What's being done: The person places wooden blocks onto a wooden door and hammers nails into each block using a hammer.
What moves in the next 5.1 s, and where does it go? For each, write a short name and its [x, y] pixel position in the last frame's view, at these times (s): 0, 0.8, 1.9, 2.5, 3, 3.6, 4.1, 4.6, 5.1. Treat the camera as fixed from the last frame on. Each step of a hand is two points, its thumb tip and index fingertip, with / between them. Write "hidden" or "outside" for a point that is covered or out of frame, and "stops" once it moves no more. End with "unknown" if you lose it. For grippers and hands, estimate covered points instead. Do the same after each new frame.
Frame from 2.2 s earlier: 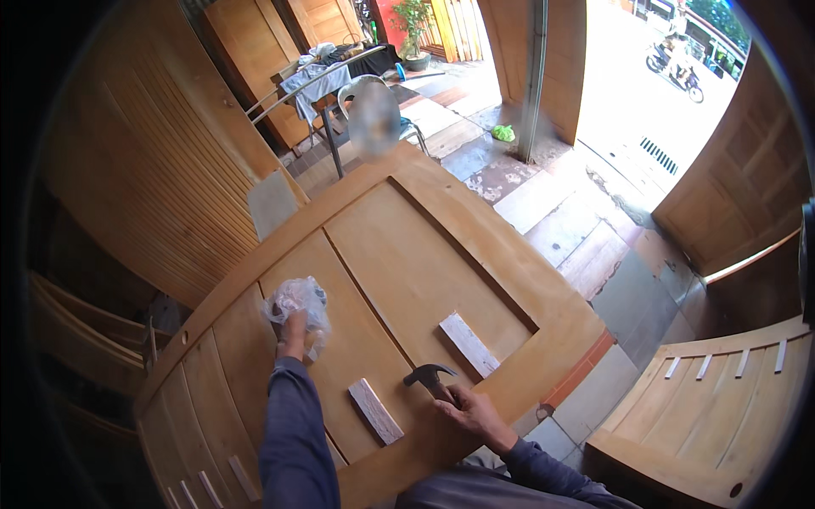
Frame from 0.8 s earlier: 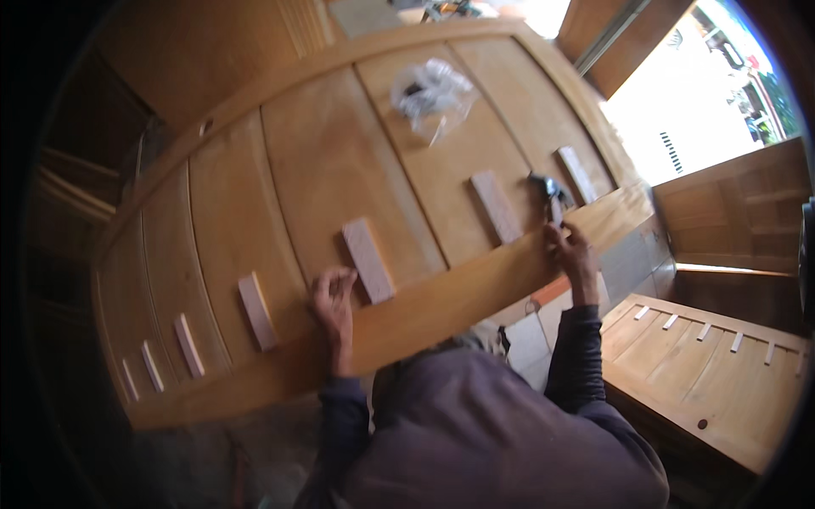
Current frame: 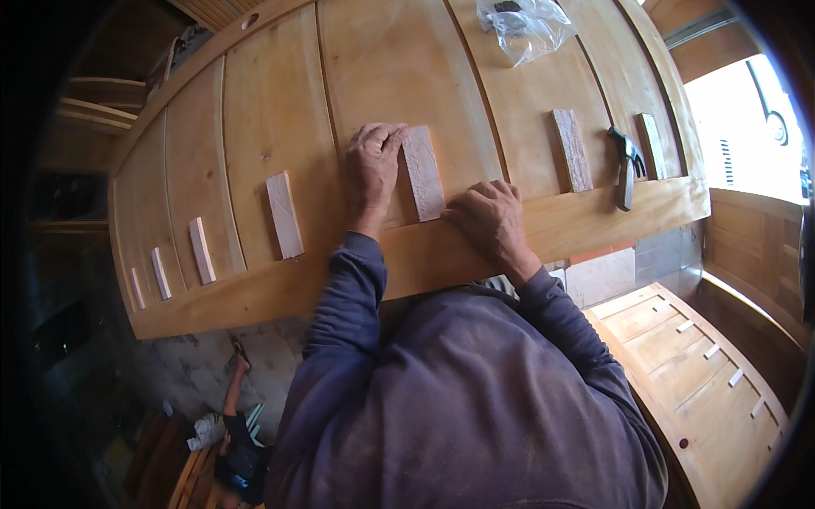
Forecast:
pale wooden block: [423, 173] [425, 175] [428, 173] [424, 175] [424, 175] [423, 177] [455, 171] [419, 172] [420, 154]
left hand: [403, 132]/[398, 128] [408, 133]/[404, 128] [408, 133]/[404, 129] [393, 130]/[390, 119] [369, 128]/[363, 112] [395, 137]/[390, 129] [383, 166]/[390, 160] [396, 174]/[396, 159] [395, 127]/[401, 105]
right hand: [449, 214]/[455, 208] [468, 185]/[467, 177] [436, 130]/[434, 123] [483, 101]/[472, 92] [554, 91]/[537, 81] [434, 129]/[431, 117] [474, 133]/[485, 132] [462, 193]/[468, 190] [443, 176]/[449, 159]

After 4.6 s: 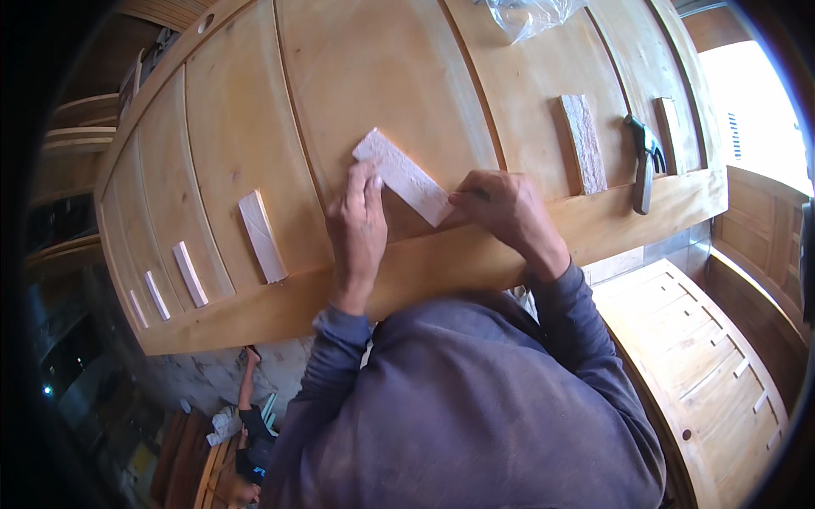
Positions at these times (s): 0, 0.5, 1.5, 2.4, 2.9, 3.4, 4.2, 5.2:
pale wooden block: [404, 177] [404, 157] [410, 182] [412, 180] [415, 178] [410, 172] [417, 171] [414, 177]
left hand: [377, 181]/[376, 165] [372, 126]/[378, 99] [370, 149]/[376, 130] [377, 148]/[379, 127] [333, 140]/[330, 119] [313, 137]/[322, 122] [340, 123]/[344, 110] [383, 121]/[385, 101]
right hand: [455, 201]/[463, 196] [431, 183]/[437, 160] [410, 149]/[403, 125] [412, 135]/[408, 125] [419, 128]/[411, 111] [402, 127]/[401, 99] [450, 187]/[470, 185] [419, 165]/[413, 125]

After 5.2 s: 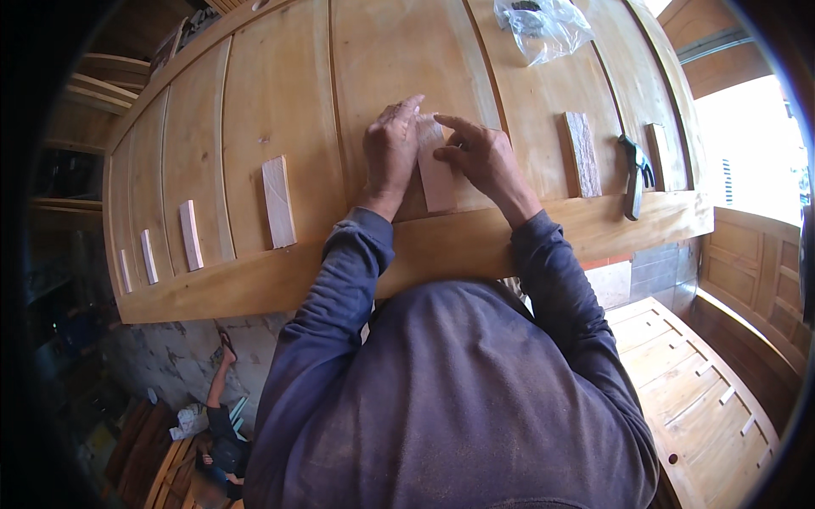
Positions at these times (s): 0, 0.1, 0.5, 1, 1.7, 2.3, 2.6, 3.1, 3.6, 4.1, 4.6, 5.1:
claw hammer: [635, 168] [635, 168] [635, 168] [635, 168] [635, 168] [635, 168] [635, 168] [635, 168] [635, 168] [636, 168] [638, 165] [642, 186]
small nail: hidden hidden hidden hidden hidden hidden hidden hidden hidden [342, 123] [354, 181] [424, 184]
left hand: [413, 113]/[418, 97] [413, 116]/[419, 99] [410, 130]/[418, 111] [337, 130]/[331, 113] [353, 220]/[359, 209] [411, 107]/[405, 103] [426, 116]/[422, 116] [426, 120]/[425, 118] [426, 121]/[424, 118] [339, 136]/[342, 127] [353, 185]/[349, 179] [423, 190]/[416, 183]
right hand: [439, 156]/[439, 121] [438, 159]/[438, 126] [438, 143]/[437, 116] [454, 119]/[454, 97] [541, 180]/[541, 164] [465, 201]/[469, 192] [448, 203]/[458, 189] [533, 186]/[525, 180] [590, 233]/[592, 223] [638, 184]/[651, 188] [636, 177]/[636, 186] [617, 214]/[618, 199]

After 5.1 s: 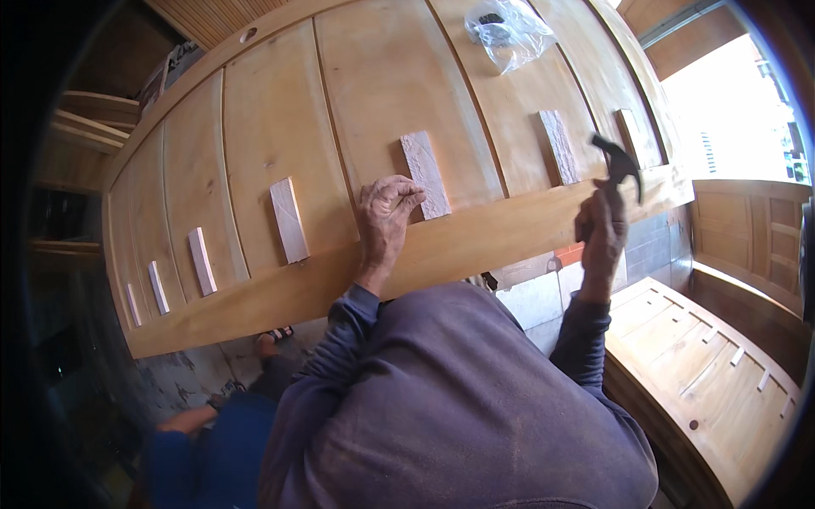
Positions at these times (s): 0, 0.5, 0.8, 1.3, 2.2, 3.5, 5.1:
claw hammer: [615, 167] [516, 200] [505, 203] [483, 206] [462, 211] [476, 219] [503, 204]
left hand: [421, 196]/[415, 190] [429, 199]/[425, 189] [429, 198]/[425, 189] [432, 201]/[428, 194] [432, 204]/[430, 195] [424, 160]/[417, 129] [421, 160]/[413, 132]
right hand: [596, 195]/[596, 182] [509, 227]/[508, 219] [498, 231]/[499, 221] [480, 235]/[495, 215] [464, 236]/[475, 219] [478, 246]/[490, 233] [477, 230]/[489, 213]

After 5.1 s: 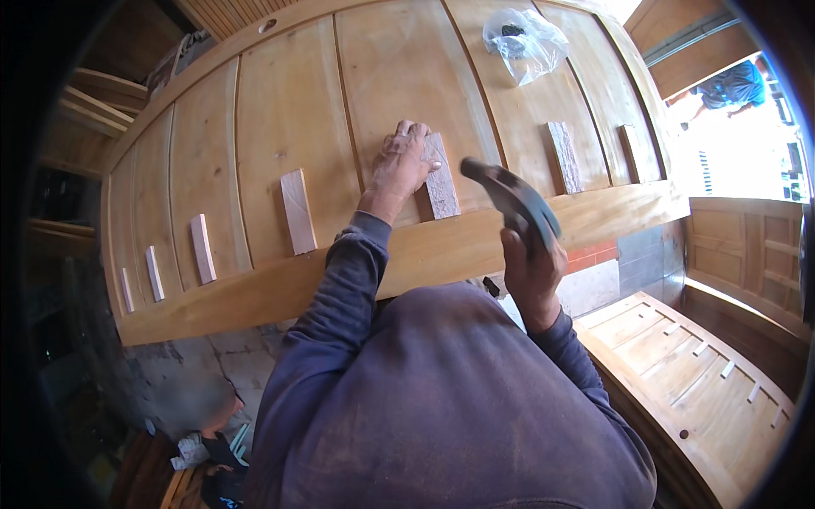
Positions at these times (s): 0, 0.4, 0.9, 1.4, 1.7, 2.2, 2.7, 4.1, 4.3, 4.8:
claw hammer: [516, 206] [501, 219] [474, 210] [466, 210] [466, 218] [523, 174] stops
left hand: [433, 162]/[427, 134] [434, 163]/[427, 134] [436, 163]/[427, 133] [430, 163]/[421, 133] [432, 168]/[423, 136] [428, 169]/[424, 138] [428, 166]/[420, 138] [407, 134]/[394, 118] [407, 134]/[397, 118] [424, 174]/[426, 161]
right hand: [489, 230]/[501, 214] [482, 234]/[493, 214] [473, 235]/[482, 221] [467, 232]/[482, 226] [470, 239]/[477, 224] [525, 185]/[527, 204] [547, 151]/[545, 151] [529, 42]/[527, 43] [530, 67]/[523, 67] [461, 172]/[459, 169]

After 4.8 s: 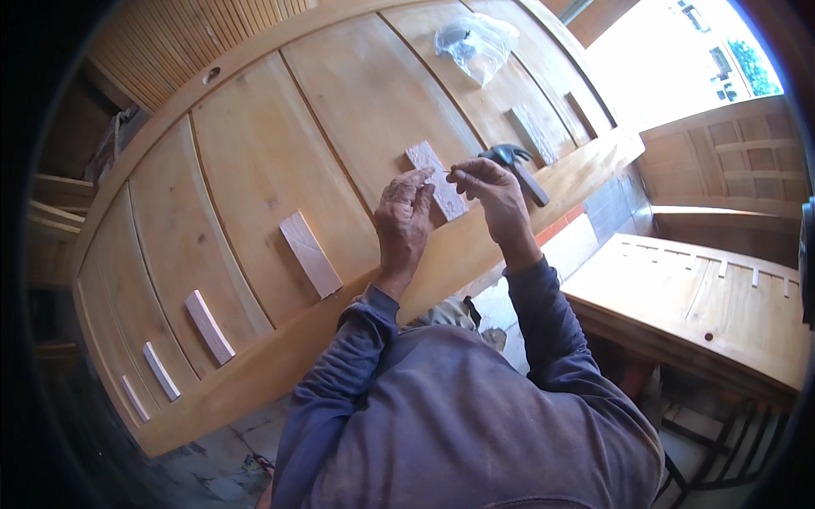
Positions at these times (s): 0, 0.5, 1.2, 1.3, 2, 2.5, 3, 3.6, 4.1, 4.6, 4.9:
claw hammer: [512, 162] [512, 162] [507, 165] [505, 163] [500, 167] [498, 164] [498, 163] [497, 161] [488, 214] [422, 279] [385, 300]
small nail: [447, 173] [432, 213] [468, 107] [485, 82] hidden hidden hidden hidden hidden hidden hidden
small nail: hidden hidden hidden hidden hidden hidden [447, 50] [435, 130] [440, 262] [396, 306] [354, 314]
left hand: [425, 183]/[423, 170] [432, 218]/[430, 212] [470, 108]/[466, 106] [482, 81]/[479, 81] [442, 34]/[438, 35] [447, 28]/[441, 28] [438, 42]/[438, 42] [414, 134]/[418, 127] [425, 260]/[427, 248] [392, 312]/[393, 303] [352, 323]/[352, 311]
right hand: [460, 172]/[454, 170] [493, 202]/[487, 187] [515, 190]/[529, 172] [513, 190]/[527, 172] [510, 196]/[524, 176] [509, 195]/[523, 175] [508, 194]/[522, 174] [509, 186]/[519, 176] [459, 250]/[471, 235] [401, 310]/[415, 293] [373, 332]/[383, 312]

